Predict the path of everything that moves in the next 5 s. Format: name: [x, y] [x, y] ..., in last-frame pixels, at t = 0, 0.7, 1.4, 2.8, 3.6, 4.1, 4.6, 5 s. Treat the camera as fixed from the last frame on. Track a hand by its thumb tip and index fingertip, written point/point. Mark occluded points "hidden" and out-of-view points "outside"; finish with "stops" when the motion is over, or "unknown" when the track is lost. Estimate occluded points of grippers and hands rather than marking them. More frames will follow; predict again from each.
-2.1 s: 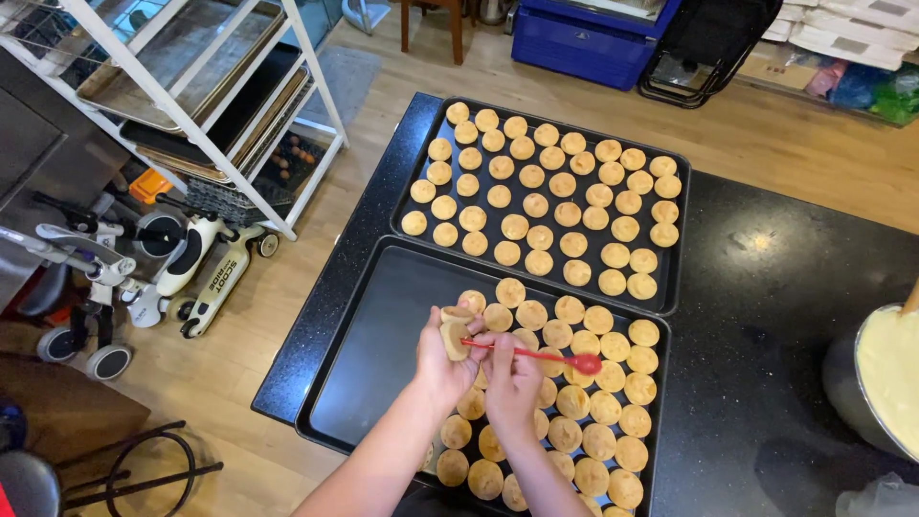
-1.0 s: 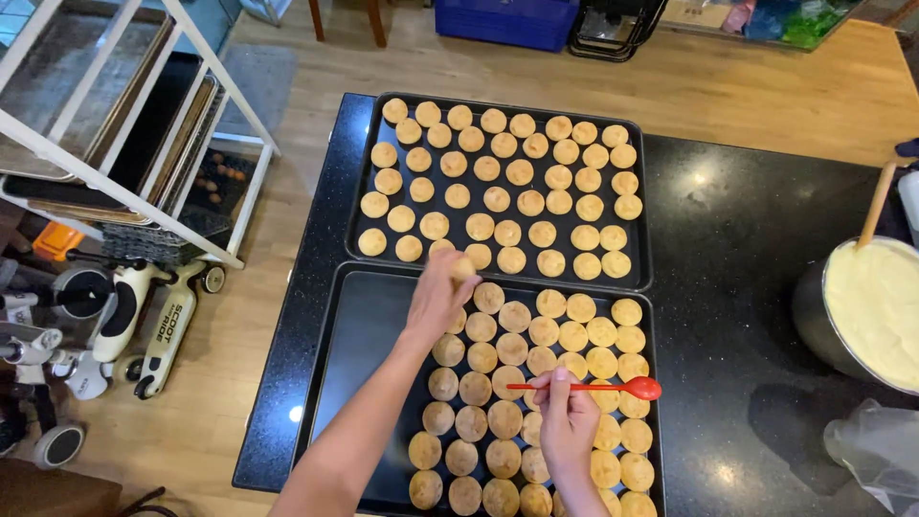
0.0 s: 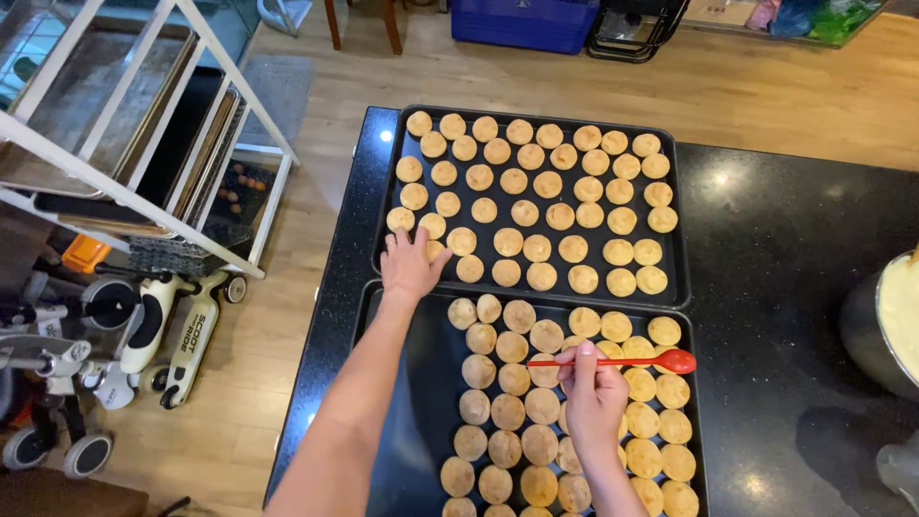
red long-handled spoon: [613, 362] [619, 315] [648, 443] [634, 401] [608, 458] [602, 450] [593, 445] [586, 410]
round golden pastry: [432, 253] [457, 278] [495, 377] [495, 386] [475, 381] stops
round golden pastry: [470, 284] [468, 321] [509, 450] [511, 439] [487, 437] [492, 436] [479, 414] [487, 424]
left hand: [449, 250]/[423, 235] [421, 259]/[468, 248] [439, 358]/[498, 336] [466, 365]/[505, 356] [437, 362]/[484, 355] [444, 361]/[496, 354] [439, 355]/[482, 356] [435, 364]/[485, 351]
right hand: [588, 346]/[556, 362] [585, 295]/[541, 312] [574, 420]/[534, 448] [592, 390]/[553, 418] [564, 457]/[527, 464] [550, 452]/[516, 463] [546, 432]/[509, 440] [549, 411]/[514, 429]

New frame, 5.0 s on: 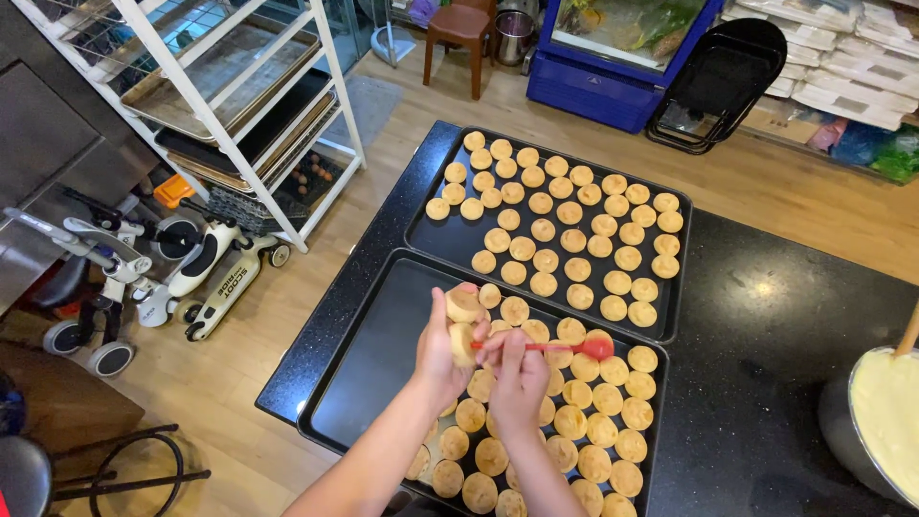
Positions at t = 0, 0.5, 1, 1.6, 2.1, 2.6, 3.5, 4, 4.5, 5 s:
red long-handled spoon: [543, 346] [534, 356] [545, 345] [612, 365] [625, 354] [584, 278] [581, 296] [602, 378] [554, 365] [514, 382]
round golden pastry: [462, 304] [423, 308] [453, 312] stops
round golden pastry: [462, 343] [449, 337] [441, 332] [441, 340] stops
round golden pastry: [484, 261] [484, 261] [484, 261] [498, 245] [509, 231] [514, 273] [512, 318] [486, 299] [489, 310] [474, 311]
round golden pastry: [514, 273] [514, 273] [514, 273] [518, 261] [512, 281] [503, 312] [500, 356] [482, 339] [486, 351] [474, 349]
left hand: [436, 287]/[477, 291] [430, 299]/[420, 305] [461, 326]/[428, 315] [527, 269]/[526, 257] [521, 236]/[515, 227] [499, 242]/[537, 255] [511, 290]/[538, 302] [466, 275]/[499, 287] [468, 283]/[504, 297] [453, 294]/[477, 300]
right hand: [513, 337]/[482, 350] [514, 343]/[486, 365] [529, 329]/[500, 350] [597, 344]/[563, 353] [611, 332]/[575, 341] [539, 250]/[521, 278] [549, 288]/[525, 319] [552, 357]/[530, 355] [516, 342]/[493, 362] [486, 355]/[476, 370]

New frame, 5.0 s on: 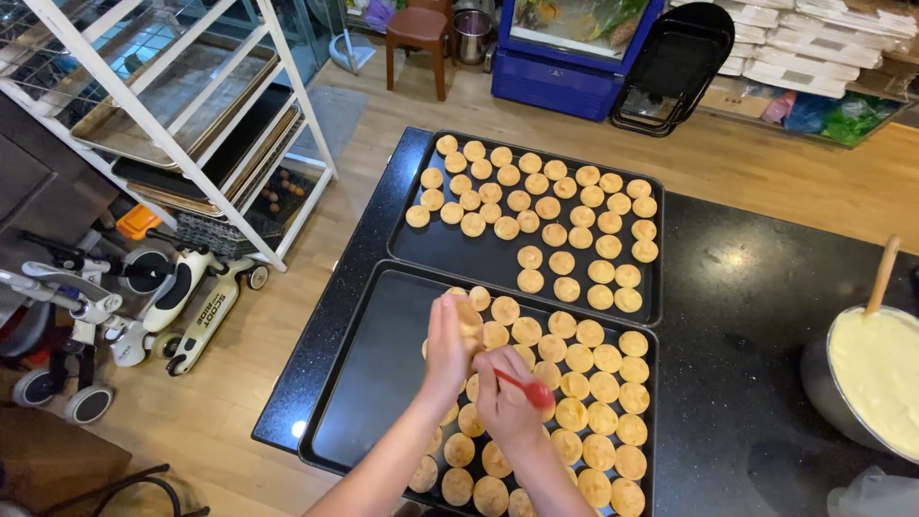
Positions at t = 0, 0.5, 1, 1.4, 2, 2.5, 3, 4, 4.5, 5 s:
red long-handled spoon: [514, 382] [494, 387] [495, 357] [527, 313] [566, 291] [526, 247] [554, 274] [550, 380] [540, 361] [511, 366]
round golden pastry: [467, 316] [440, 331] [426, 375] stops
round golden pastry: [471, 353] [449, 364] hidden hidden hidden hidden hidden hidden hidden hidden
round golden pastry: [418, 215] [418, 215] [418, 215] [418, 215] [436, 252] [461, 302] [470, 340] [463, 344] [461, 348] hidden
round golden pastry: [432, 200] [432, 200] [432, 200] [432, 200] [432, 198] [466, 258] [475, 296] [460, 301] [453, 311] hidden
left hand: [444, 301]/[468, 304] [413, 317]/[442, 326] [443, 369]/[415, 366] [424, 280]/[411, 261] [448, 202]/[442, 192] [444, 239]/[478, 233] [450, 279]/[483, 271] [434, 289]/[471, 280] [425, 303]/[459, 295] [384, 392]/[380, 381]
right hand: [484, 359]/[475, 374] [464, 368]/[453, 369] [472, 347]/[458, 368] [508, 300]/[484, 321] [549, 275]/[522, 289] [483, 225]/[466, 253] [524, 262]/[493, 295] [505, 353]/[478, 364] [509, 347]/[479, 359] [483, 353]/[468, 386]

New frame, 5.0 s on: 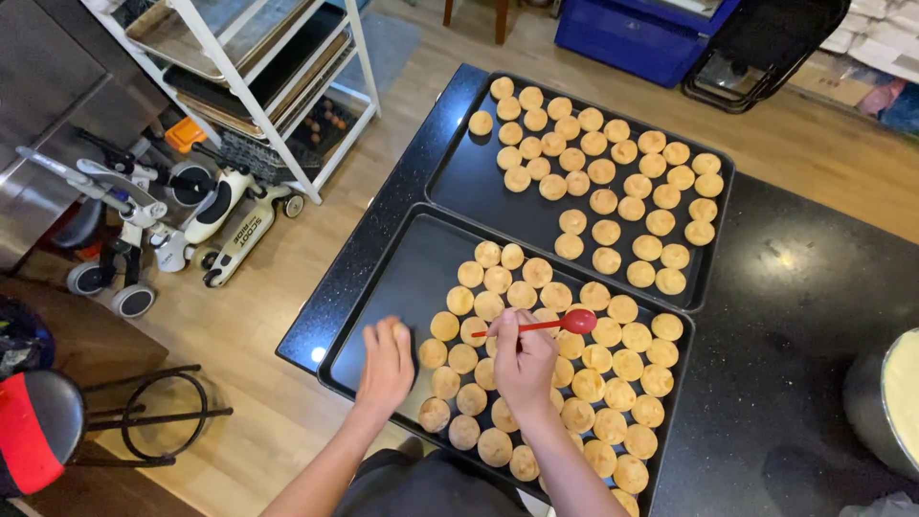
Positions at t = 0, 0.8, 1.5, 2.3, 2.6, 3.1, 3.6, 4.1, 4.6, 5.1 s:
red long-handled spoon: [536, 326] [716, 334] [803, 293] [797, 320] [709, 323] [659, 334] [678, 371] [594, 360] [573, 369] [556, 317]
round golden pastry: [573, 221] [573, 221] [626, 224] [622, 277] [610, 290] [575, 302] [542, 284] [536, 279] [519, 285] [495, 268]
round golden pastry: [569, 246] [569, 246] [599, 255] [584, 315] [573, 328] [546, 336] [524, 323] [527, 324] [514, 323] [492, 302]
left hand: [402, 332]/[400, 321] [584, 256]/[580, 214] [610, 209]/[637, 203] [613, 251]/[654, 253] [605, 264]/[643, 277] [565, 280]/[601, 289] [521, 264]/[560, 263] [512, 262]/[548, 258] [498, 263]/[531, 269] [477, 250]/[472, 253]
right hand: [508, 309]/[488, 339] [697, 312]/[655, 322] [782, 261]/[720, 273] [746, 282]/[683, 299] [663, 286]/[627, 306] [616, 299]/[586, 305] [647, 354]/[594, 351] [554, 332]/[540, 342] [531, 330]/[513, 334] [525, 296]/[502, 301]

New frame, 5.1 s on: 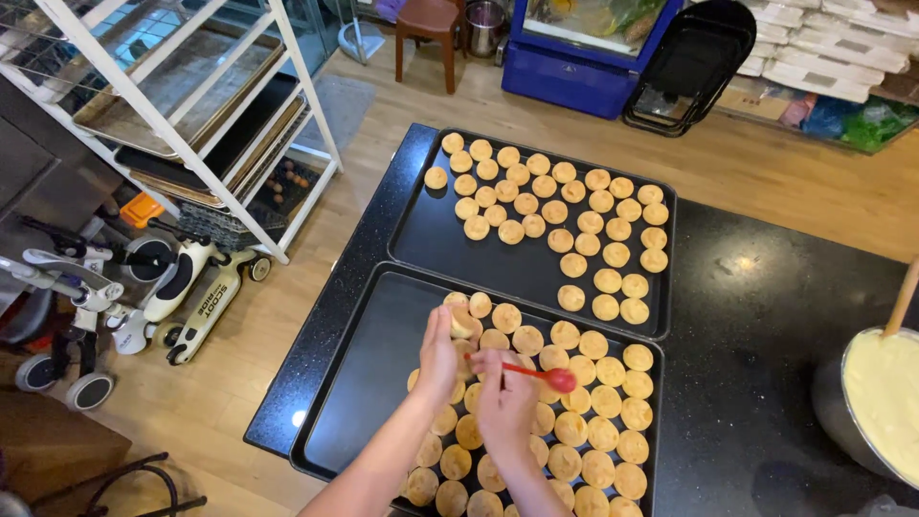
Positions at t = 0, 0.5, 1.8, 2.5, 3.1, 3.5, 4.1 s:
red long-handled spoon: [524, 371] [555, 365] [639, 308] [590, 313] [587, 341] [570, 414] [559, 366]
round golden pastry: [461, 323] [428, 291] stops
round golden pastry: [462, 358] hidden [419, 322] stops
round golden pastry: [510, 231] [510, 231] [518, 311] [492, 393] [485, 391] [486, 382] [480, 386]
round golden pastry: [533, 225] [533, 225] [529, 279] [510, 348] [500, 344] [496, 336] [484, 341]
left hand: [441, 309]/[438, 309] [446, 289]/[415, 281] [519, 267]/[539, 265] [503, 333]/[531, 319] [486, 330]/[519, 325] [477, 317]/[513, 319] [463, 326]/[493, 321]
right hand: [491, 353]/[470, 360] [532, 347]/[506, 363] [614, 285]/[580, 302] [553, 305]/[526, 340] [554, 321]/[524, 336] [520, 390]/[497, 400] [529, 358]/[495, 392]

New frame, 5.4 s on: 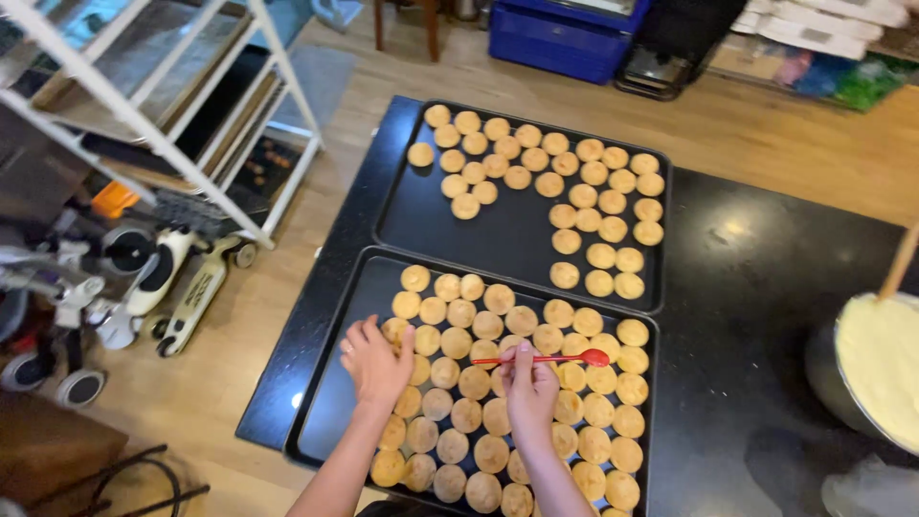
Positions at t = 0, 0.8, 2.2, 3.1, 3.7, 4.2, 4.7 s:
red long-handled spoon: [541, 359] [725, 414] [637, 371] [602, 415] [582, 402] [576, 376] [529, 353]
round golden pastry: [566, 241] [579, 242] [554, 317] [508, 324] [506, 330] [491, 335] hidden
round golden pastry: [564, 274] hidden [547, 362] [499, 366] [496, 372] [486, 372] hidden
left hand: [409, 330]/[373, 320] [589, 254]/[574, 227] [536, 303]/[566, 299] [491, 303]/[522, 307] [483, 306]/[521, 309] [468, 311]/[499, 312] [425, 301]/[433, 298]
right hand: [527, 345]/[502, 360] [714, 391]/[678, 388] [588, 330]/[564, 342] [561, 392]/[532, 398] [534, 381]/[510, 395] [545, 362]/[509, 380] [512, 343]/[481, 361]

